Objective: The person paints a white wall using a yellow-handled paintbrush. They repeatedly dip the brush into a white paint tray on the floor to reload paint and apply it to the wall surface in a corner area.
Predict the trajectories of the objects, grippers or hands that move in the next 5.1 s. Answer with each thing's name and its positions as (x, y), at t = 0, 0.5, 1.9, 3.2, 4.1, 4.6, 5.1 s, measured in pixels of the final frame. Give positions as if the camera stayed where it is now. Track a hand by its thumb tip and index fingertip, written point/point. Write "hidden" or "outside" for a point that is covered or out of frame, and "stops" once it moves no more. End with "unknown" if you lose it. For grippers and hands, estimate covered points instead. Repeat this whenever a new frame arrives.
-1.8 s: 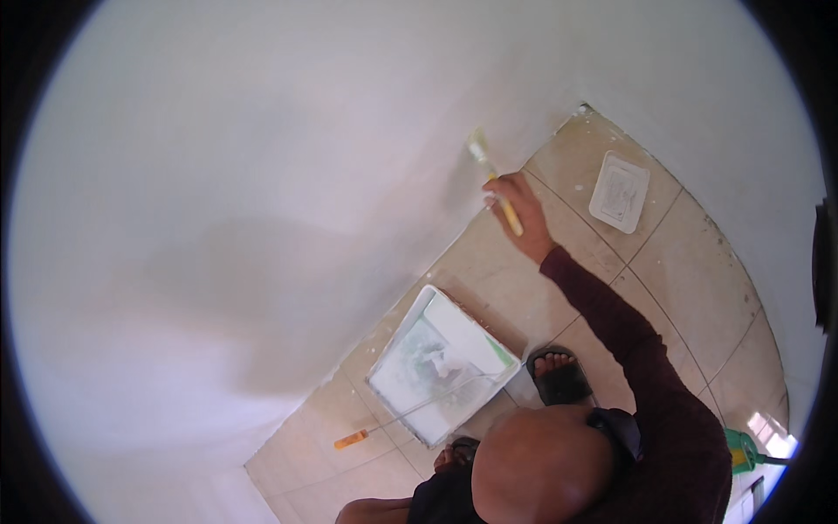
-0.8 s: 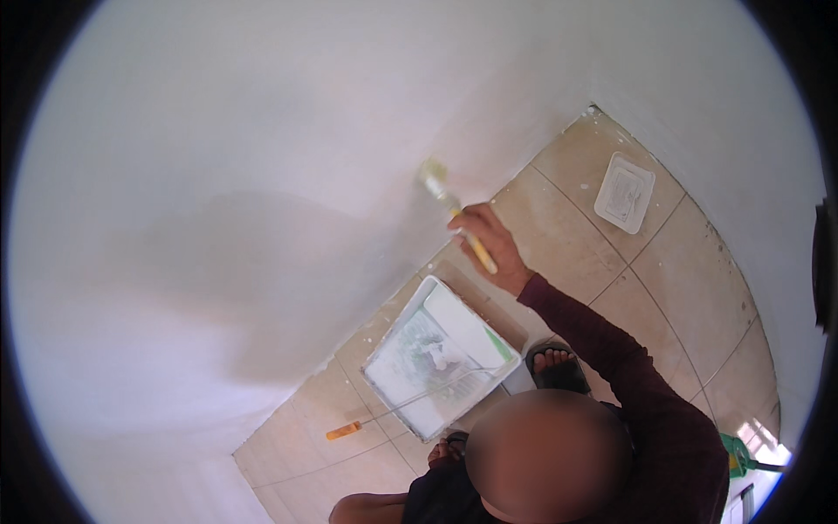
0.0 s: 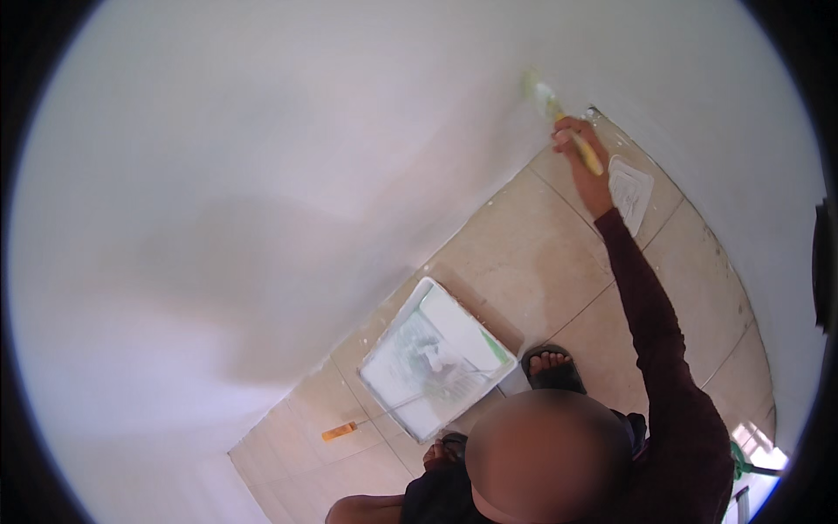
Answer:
yellow-handled paintbrush: (562, 122) (388, 268) (429, 322) (438, 246) (436, 213) (431, 212) (378, 266)
right hand: (561, 136)/(560, 128) (401, 293)/(388, 282) (431, 324)/(430, 317) (471, 260)/(448, 240) (449, 232)/(434, 207) (444, 228)/(427, 210) (396, 288)/(374, 273)

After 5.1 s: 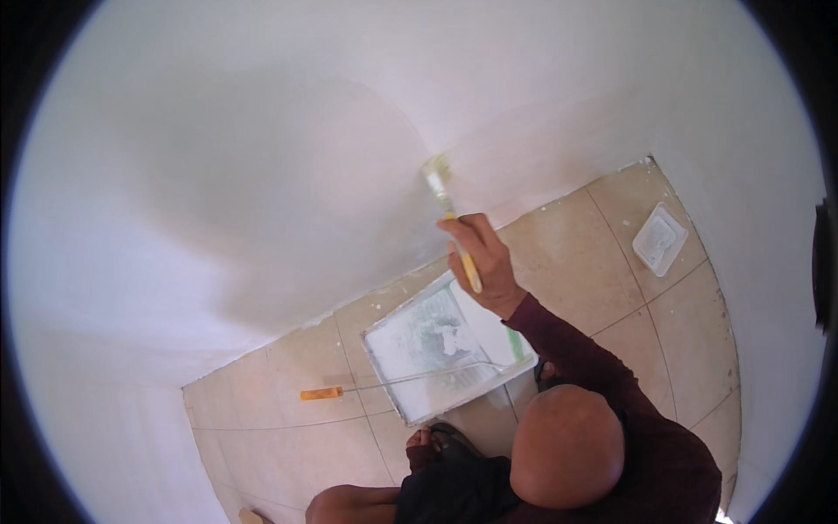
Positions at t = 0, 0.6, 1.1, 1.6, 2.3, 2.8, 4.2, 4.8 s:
yellow-handled paintbrush: (452, 220) (524, 180) (441, 204) (496, 179) (531, 151) (403, 206) (485, 169) (516, 160)
right hand: (460, 248)/(448, 224) (520, 207)/(515, 181) (460, 228)/(444, 207) (495, 207)/(488, 179) (527, 176)/(522, 150) (422, 231)/(402, 211) (484, 200)/(477, 173) (525, 181)/(514, 160)

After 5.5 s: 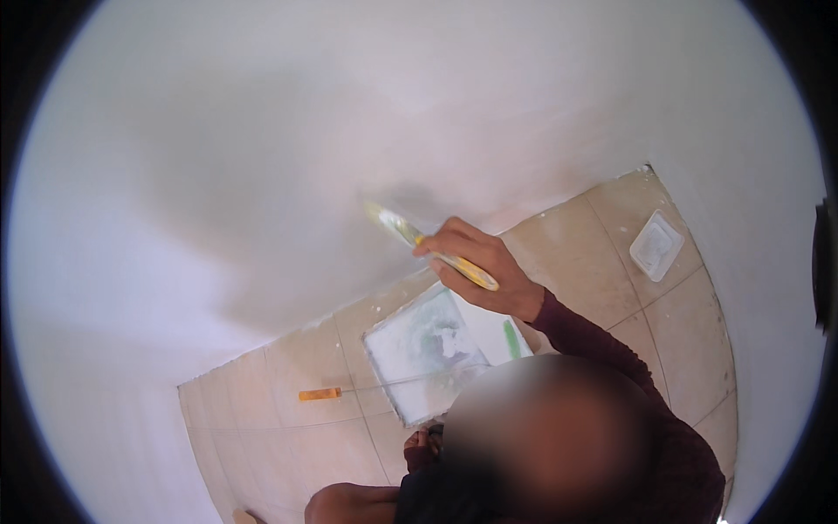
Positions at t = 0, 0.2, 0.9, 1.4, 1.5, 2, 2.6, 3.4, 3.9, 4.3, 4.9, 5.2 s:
yellow-handled paintbrush: (424, 242) (465, 307) (477, 328) (509, 241) (540, 187) (635, 112) (573, 134) (628, 116) (541, 159) (473, 191) (652, 128) (599, 150)
right hand: (442, 268)/(427, 254) (457, 314)/(455, 311) (486, 320)/(478, 323) (549, 245)/(524, 234) (573, 202)/(550, 183) (655, 124)/(642, 107) (576, 150)/(579, 123) (638, 123)/(629, 108) (541, 182)/(542, 150) (490, 213)/(476, 184) (660, 136)/(654, 121) (601, 165)/(602, 143)

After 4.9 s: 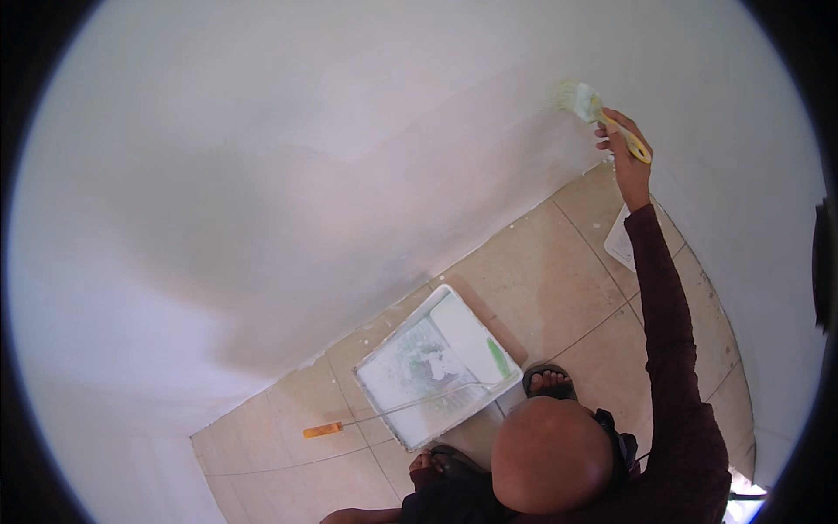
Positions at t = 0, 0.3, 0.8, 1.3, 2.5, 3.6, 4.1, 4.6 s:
yellow-handled paintbrush: (604, 119) (550, 155) (486, 207) (615, 119) (594, 107) (591, 118) (602, 119) (594, 133)
left hand: (424, 449)/(435, 461) (423, 449)/(435, 461) (423, 449)/(433, 463) (422, 450)/(433, 461) (423, 449)/(433, 462) (422, 449)/(432, 463) (420, 443)/(429, 449) (397, 452)/(404, 448)
right hand: (614, 126)/(606, 111) (554, 170)/(552, 148) (499, 225)/(484, 205) (617, 128)/(612, 114) (608, 113)/(597, 100) (604, 125)/(595, 111) (602, 133)/(604, 115) (602, 146)/(594, 130)

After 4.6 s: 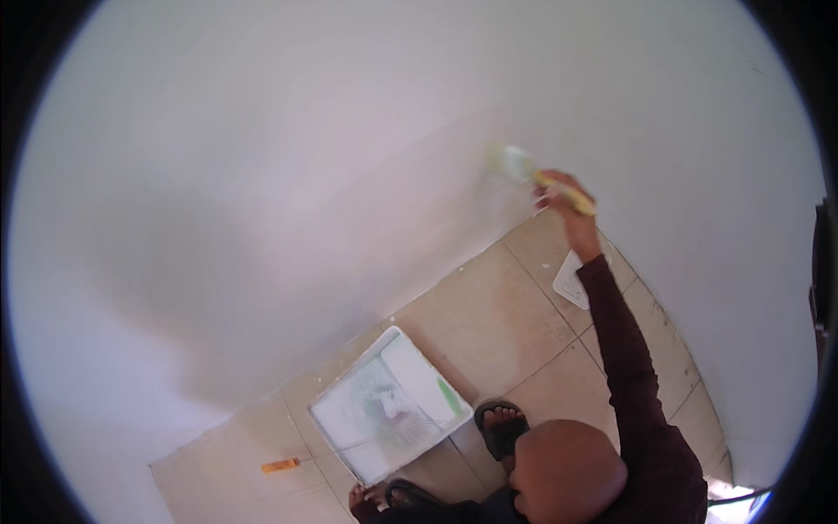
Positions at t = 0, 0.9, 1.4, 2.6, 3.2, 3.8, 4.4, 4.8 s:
yellow-handled paintbrush: (543, 179) (448, 366) (520, 347) (545, 307) (527, 334) (567, 290) (557, 294) (559, 310)
small white plastic container: (574, 279) (574, 279) (574, 279) (574, 279) (531, 304) (542, 292) (529, 312) (528, 328)
left hand: (355, 486)/(363, 483) (360, 472)/(355, 461) (365, 472)/(354, 458) (370, 478)/(359, 464) (371, 475)/(361, 460) (370, 469)/(364, 454) (373, 474)/(365, 460) (368, 470)/(358, 456)
right hand: (550, 193)/(544, 176) (464, 371)/(453, 360) (535, 342)/(524, 341) (564, 298)/(551, 297) (538, 307)/(534, 318) (558, 299)/(567, 308) (551, 309)/(558, 314) (552, 324)/(561, 324)

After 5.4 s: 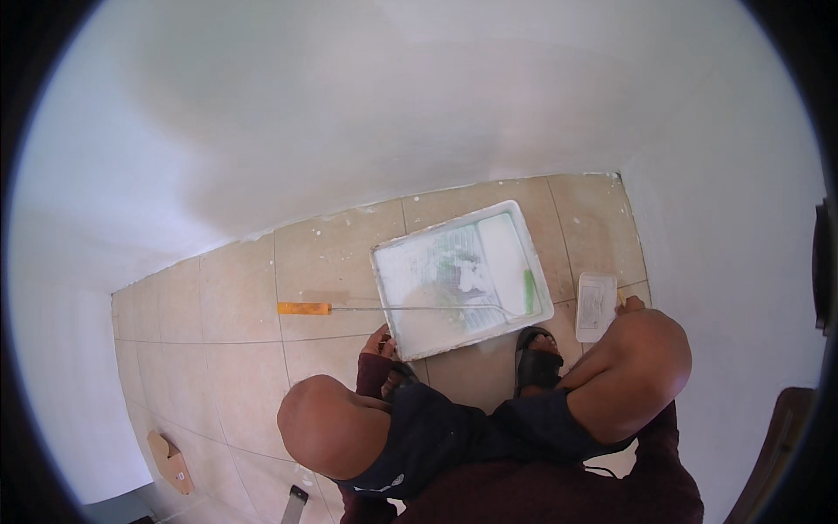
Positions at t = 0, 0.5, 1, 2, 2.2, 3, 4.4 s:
yellow-handled paintbrush: (622, 303) (610, 254) (491, 261) (498, 262) (485, 268) (645, 188) (654, 124)
left hand: (393, 341)/(387, 323) (393, 337)/(385, 315) (388, 343)/(375, 324) (393, 369)/(396, 372) (383, 366)/(389, 372) (390, 357)/(392, 365) (402, 344)/(400, 354)
right hand: (622, 304)/(626, 310) (616, 230)/(604, 236) (485, 263)/(489, 263) (495, 267)/(495, 264) (487, 280)/(485, 276) (648, 204)/(646, 184) (645, 126)/(657, 118)

